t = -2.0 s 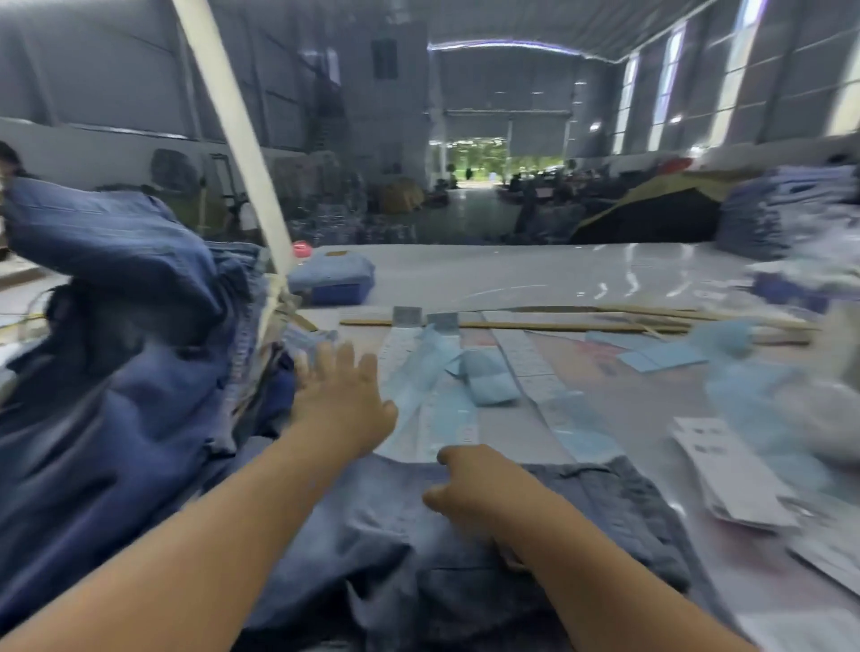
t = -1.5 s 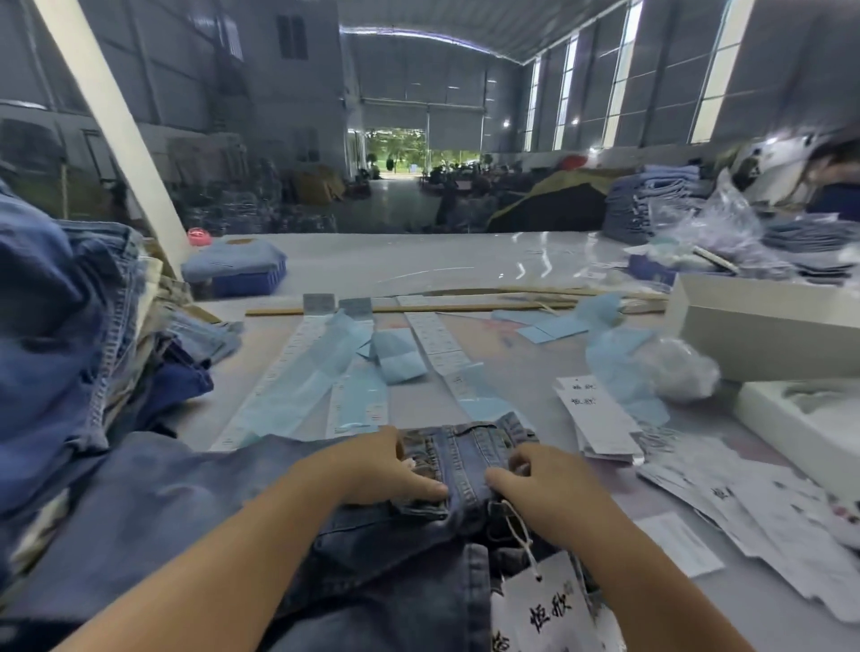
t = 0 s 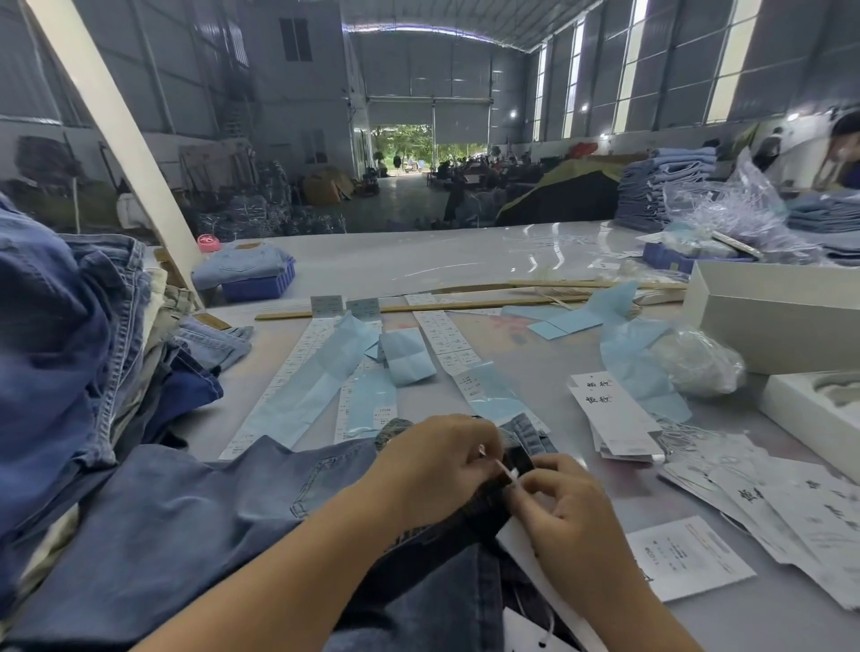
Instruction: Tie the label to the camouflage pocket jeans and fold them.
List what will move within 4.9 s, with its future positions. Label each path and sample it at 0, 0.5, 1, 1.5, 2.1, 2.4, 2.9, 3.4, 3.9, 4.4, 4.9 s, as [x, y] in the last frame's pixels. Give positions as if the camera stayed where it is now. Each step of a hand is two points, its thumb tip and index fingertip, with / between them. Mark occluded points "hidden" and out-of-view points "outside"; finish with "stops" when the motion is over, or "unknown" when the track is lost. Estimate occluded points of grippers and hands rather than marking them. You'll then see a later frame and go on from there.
white paper hang tag: [548, 585] [512, 556] [477, 544] [474, 554] [485, 565] [496, 571] [486, 568] [486, 577] [483, 579] stops
left hand: [497, 457]/[502, 458] [508, 437]/[509, 452] [491, 441]/[492, 447] [499, 455]/[490, 471] [509, 464]/[505, 475] [508, 472]/[500, 478] [521, 477]/[506, 480] [514, 481]/[513, 487] [509, 474]/[503, 477] [519, 467]/[522, 468] [521, 448]/[505, 469]
right hand: [502, 491]/[502, 510] [524, 451]/[511, 464] [489, 448]/[479, 443] [490, 455]/[483, 449] [509, 464]/[507, 469] [513, 462]/[508, 472] [510, 463]/[501, 467] [516, 466]/[516, 492] [512, 456]/[509, 481] [510, 458]/[511, 483] [523, 458]/[524, 480]

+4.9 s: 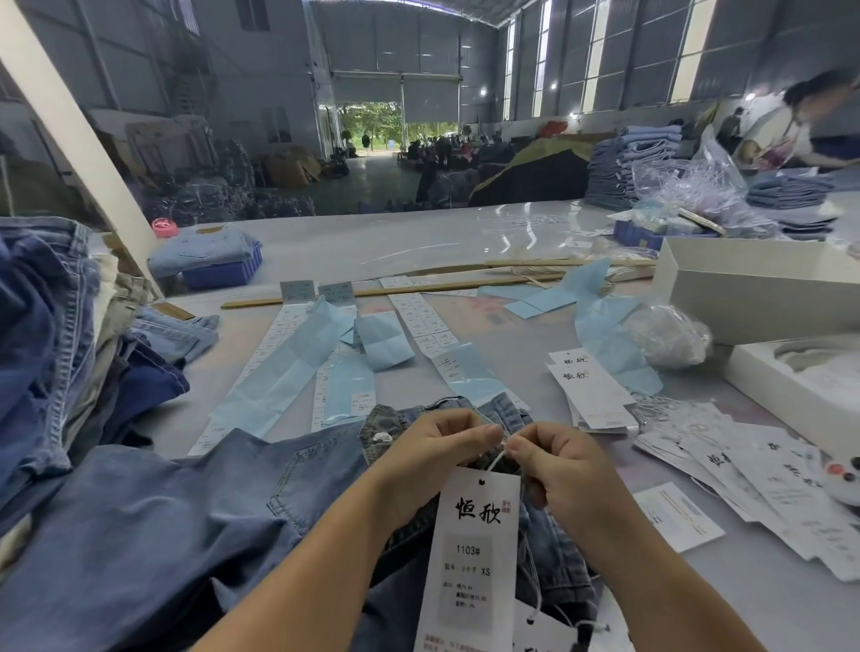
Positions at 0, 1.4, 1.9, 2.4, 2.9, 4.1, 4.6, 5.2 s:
white paper hang tag: [470, 565] [621, 558] [639, 537] [658, 515] [714, 487] [712, 513] [727, 498] [751, 487]
left hand: [504, 429]/[489, 451] [551, 470]/[568, 456] [689, 438]/[702, 465] [633, 456]/[662, 452] [694, 446]/[690, 420] [704, 478]/[707, 475] [732, 509]/[723, 502] [675, 408]/[664, 398]
right hand: [506, 439]/[507, 461] [567, 426]/[559, 436] [684, 415]/[676, 428] [815, 420]/[796, 421] [757, 392]/[744, 397] [711, 446]/[709, 434] [737, 457]/[737, 444] [670, 473]/[656, 448]

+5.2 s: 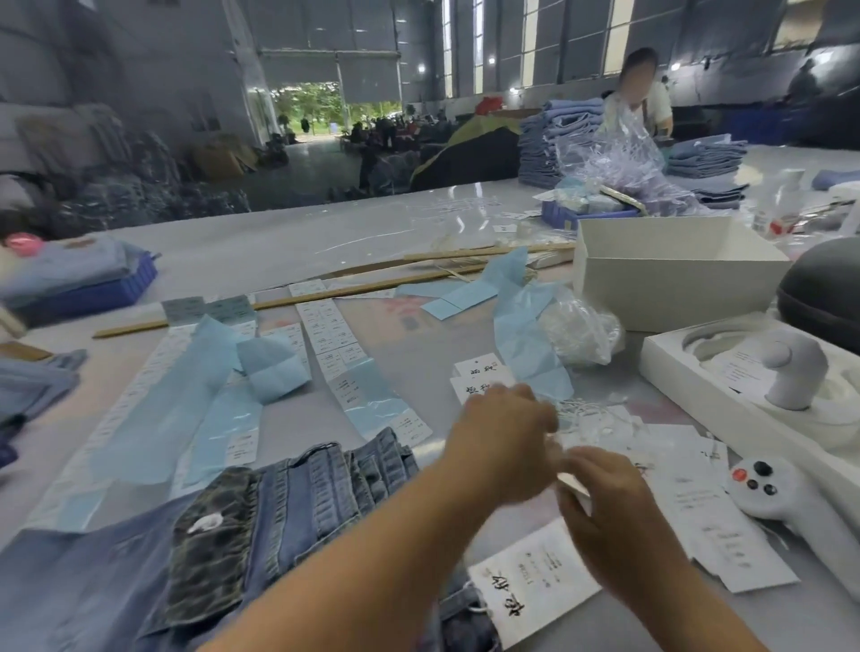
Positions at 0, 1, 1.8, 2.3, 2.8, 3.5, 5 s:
blue jeans with camouflage pocket flap: [168, 571] [158, 598] [226, 583] [239, 576] [214, 557] [214, 563] outside
left hand: [562, 436]/[555, 420] [256, 481]/[213, 492] [267, 490]/[286, 439] [279, 500]/[290, 466] outside outside unknown
right hand: [566, 504]/[551, 477] [222, 592]/[281, 530] [226, 646]/[181, 602] outside/[279, 528] outside/[65, 537] outside unknown

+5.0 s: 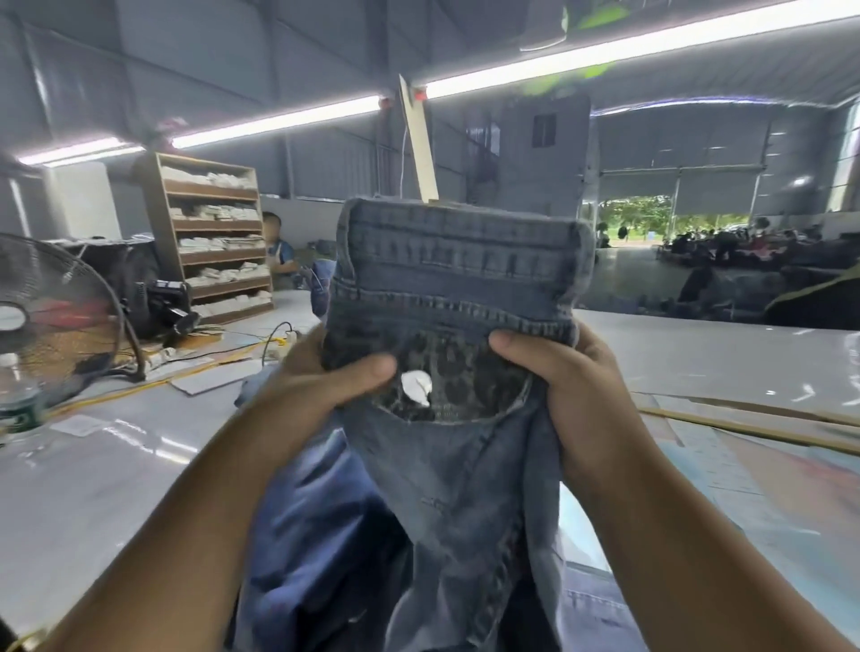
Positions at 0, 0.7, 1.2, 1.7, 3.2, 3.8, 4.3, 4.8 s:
blue jeans with camouflage pocket flap: [450, 437] [358, 348] [367, 366] [342, 356] [356, 369] [348, 388] [344, 376] [357, 386]
left hand: [400, 366]/[393, 331] [295, 278]/[297, 255] [318, 473]/[355, 418] [320, 321]/[310, 302] [330, 370]/[303, 362] [404, 457]/[381, 384] [377, 445]/[365, 376] [393, 435]/[365, 383]
right hand: [490, 343]/[486, 317] [408, 260]/[405, 252] [402, 309]/[405, 294] [396, 305]/[399, 298] [377, 340]/[389, 305] [382, 354]/[395, 312] [375, 370]/[392, 336] [398, 390]/[406, 354]

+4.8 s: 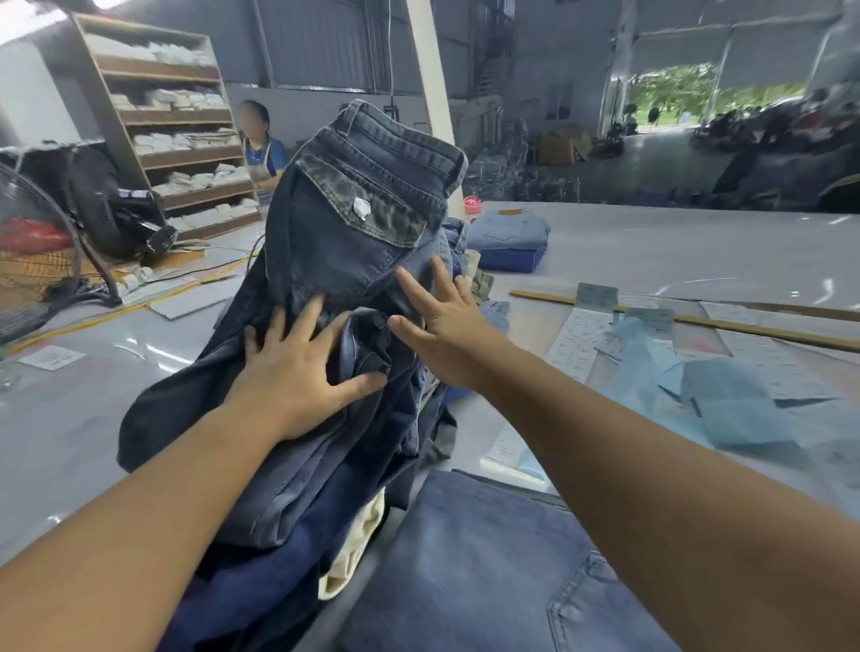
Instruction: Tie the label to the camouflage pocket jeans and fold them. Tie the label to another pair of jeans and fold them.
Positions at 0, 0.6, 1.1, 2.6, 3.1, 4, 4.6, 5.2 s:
blue jeans with camouflage pocket flap: [316, 316] [746, 526] stops
blue jeans with white pocket button: [517, 578] [517, 578] outside [564, 608] [547, 595] [534, 565] stops
left hand: [381, 377]/[345, 305] [525, 361]/[481, 296] outside/[797, 634] [762, 554]/[734, 568] [840, 611]/[795, 533] outside outside outside
right hand: [387, 314]/[397, 264] [525, 428]/[535, 374] outside outside outside outside outside outside

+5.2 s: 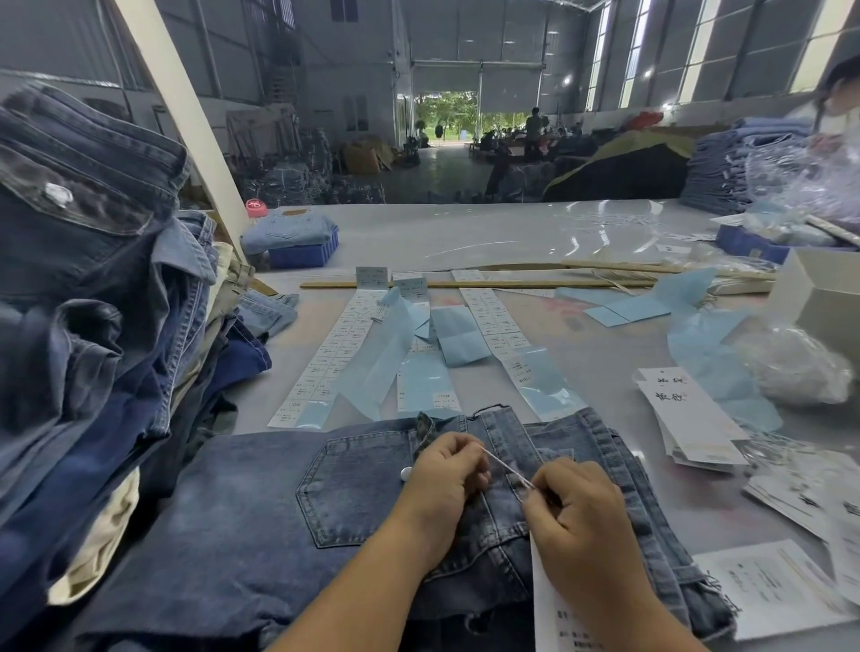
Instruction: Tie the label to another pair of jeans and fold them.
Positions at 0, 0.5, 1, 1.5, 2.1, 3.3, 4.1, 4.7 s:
blue jeans with white pocket button: [343, 524] [343, 524] [343, 524] [343, 524] [343, 524] [343, 524] [370, 520] [358, 509]
white paper hang tag: [558, 605] [570, 607] [677, 648] [773, 647] [857, 611] outside outside outside
left hand: [481, 452]/[487, 459] [488, 447]/[494, 446] [498, 453]/[504, 456] [706, 522]/[687, 500] [837, 520]/[837, 540] [807, 518]/[784, 499] [518, 419]/[480, 434] [509, 414]/[487, 435]
right hand: [531, 497]/[543, 520] [540, 504]/[552, 515] [637, 507]/[645, 535] [748, 494]/[746, 514] [819, 468]/[817, 495] [794, 450]/[781, 440] [585, 479]/[644, 519] [515, 497]/[554, 463]

